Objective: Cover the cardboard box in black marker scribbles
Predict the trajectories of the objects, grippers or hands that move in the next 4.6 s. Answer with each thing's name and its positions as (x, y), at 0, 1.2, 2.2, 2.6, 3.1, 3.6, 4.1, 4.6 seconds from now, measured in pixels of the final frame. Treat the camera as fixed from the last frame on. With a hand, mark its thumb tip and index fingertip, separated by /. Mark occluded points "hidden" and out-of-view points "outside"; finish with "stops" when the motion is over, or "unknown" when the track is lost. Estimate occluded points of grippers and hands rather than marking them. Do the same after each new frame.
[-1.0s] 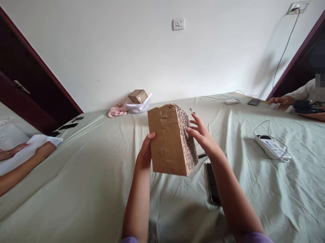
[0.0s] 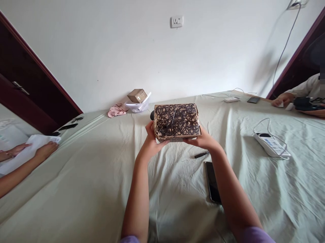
cardboard box with black scribbles: (176, 123) (176, 123) (175, 127) (175, 129) (175, 130) (175, 146) (169, 150) (171, 132)
left hand: (171, 140)/(156, 121) (170, 140)/(155, 124) (170, 145)/(155, 127) (170, 145)/(154, 127) (168, 144)/(153, 122) (170, 157)/(160, 120) (152, 138)/(144, 120) (159, 131)/(150, 120)

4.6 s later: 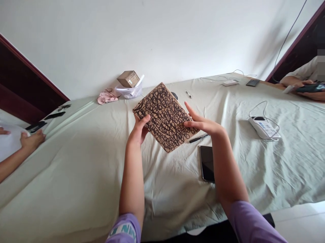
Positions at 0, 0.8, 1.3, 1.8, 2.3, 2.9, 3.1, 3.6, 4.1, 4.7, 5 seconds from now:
cardboard box with black scribbles: (165, 117) (167, 133) (169, 130) (171, 131) (173, 135) (172, 133) stops
black marker pen: (200, 138) (195, 137) (195, 136) (197, 138) (198, 140) (196, 140) (196, 141) (201, 138) (207, 138) (196, 114) (196, 117)
black marker cap: (192, 140) (190, 136) (190, 134) (191, 135) (194, 137) (191, 138) (191, 138) (193, 136) (196, 133) stops
left hand: (151, 116)/(142, 105) (157, 137)/(154, 125) (160, 136)/(157, 125) (162, 137)/(157, 124) (162, 133)/(149, 116) (165, 123)/(158, 116) (164, 124)/(157, 115) stops
right hand: (183, 125)/(183, 100) (196, 138)/(193, 137) (194, 137)/(192, 137) (194, 138)/(193, 136) (194, 139)/(193, 137) (194, 139)/(192, 137) (194, 140)/(191, 139) (204, 140)/(200, 131) (205, 135)/(199, 132) (195, 104)/(189, 105) (187, 110)/(187, 113)

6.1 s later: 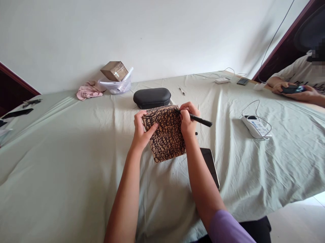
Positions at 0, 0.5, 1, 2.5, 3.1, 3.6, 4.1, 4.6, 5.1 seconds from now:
black marker pen: (196, 118) (207, 110) (216, 128) (197, 134) (195, 134) (196, 125) (209, 127) (214, 131) (212, 134)
black marker cap: (197, 134) (197, 134) (197, 134) (197, 134) (191, 139) (199, 127) (223, 125) (231, 133) (228, 137)
right hand: (182, 109)/(181, 113) (200, 97)/(196, 98) (213, 124)/(216, 119) (202, 135)/(198, 132) (195, 135)/(190, 129) (195, 126)/(192, 125) (214, 121)/(208, 121) (229, 117)/(212, 126) (222, 118)/(214, 129)

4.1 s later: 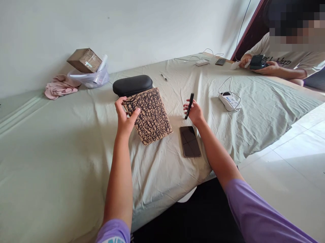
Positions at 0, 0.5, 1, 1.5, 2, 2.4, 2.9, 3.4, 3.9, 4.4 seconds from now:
cardboard box with black scribbles: (148, 115) (148, 116) (148, 116) (149, 116) (148, 117) (150, 112) (153, 124) (158, 115) (152, 125) hidden
black marker pen: (189, 106) (192, 109) (192, 112) (176, 114) (177, 122) hidden hidden hidden hidden (178, 119)
black marker cap: (192, 97) (197, 101) (195, 106) (170, 111) (171, 119) hidden hidden hidden hidden hidden
left hand: (139, 110)/(126, 98) (139, 110)/(126, 99) (140, 110)/(126, 99) (140, 110)/(126, 99) (139, 111)/(125, 100) (130, 120)/(121, 122) (137, 137)/(116, 117) (147, 141)/(138, 119) (121, 128)/(129, 117) unknown
right hand: (192, 99)/(188, 101) (203, 93)/(191, 104) (198, 95)/(193, 107) (176, 117)/(174, 112) (173, 117)/(172, 114) (169, 131)/(173, 101) (174, 127)/(178, 96) (170, 135)/(168, 104) (167, 139)/(173, 106) (165, 129)/(165, 111)

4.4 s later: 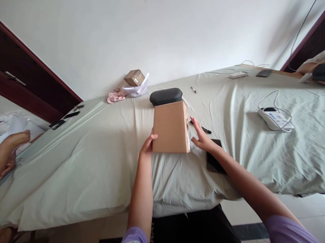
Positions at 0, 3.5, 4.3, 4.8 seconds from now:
cardboard box with black scribbles: hidden (187, 123) (179, 118) (179, 119)
black marker pen: (205, 130) hidden (203, 128) (210, 118)
black marker cap: hidden hidden (199, 127) (209, 114)
right hand: (190, 138)/(193, 120) (188, 144)/(187, 123) (200, 130)/(199, 128) (207, 120)/(205, 117)

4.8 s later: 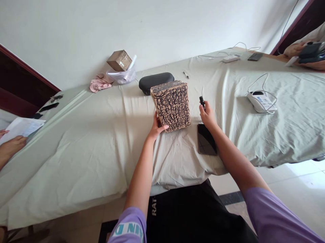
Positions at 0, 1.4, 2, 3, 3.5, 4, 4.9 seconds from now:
cardboard box with black scribbles: (171, 106) (172, 106) (173, 105) hidden hidden (179, 108) (169, 107)
black marker pen: (203, 103) (205, 110) (192, 108) (202, 79) (200, 82) (207, 76) (210, 106)
black marker cap: (201, 99) (193, 112) stops
right hand: (200, 105)/(197, 103) (201, 113)/(202, 101) (187, 101)/(182, 103) (185, 81)/(187, 83) (186, 83)/(185, 88) (190, 67)/(192, 70) (208, 108)/(203, 106)

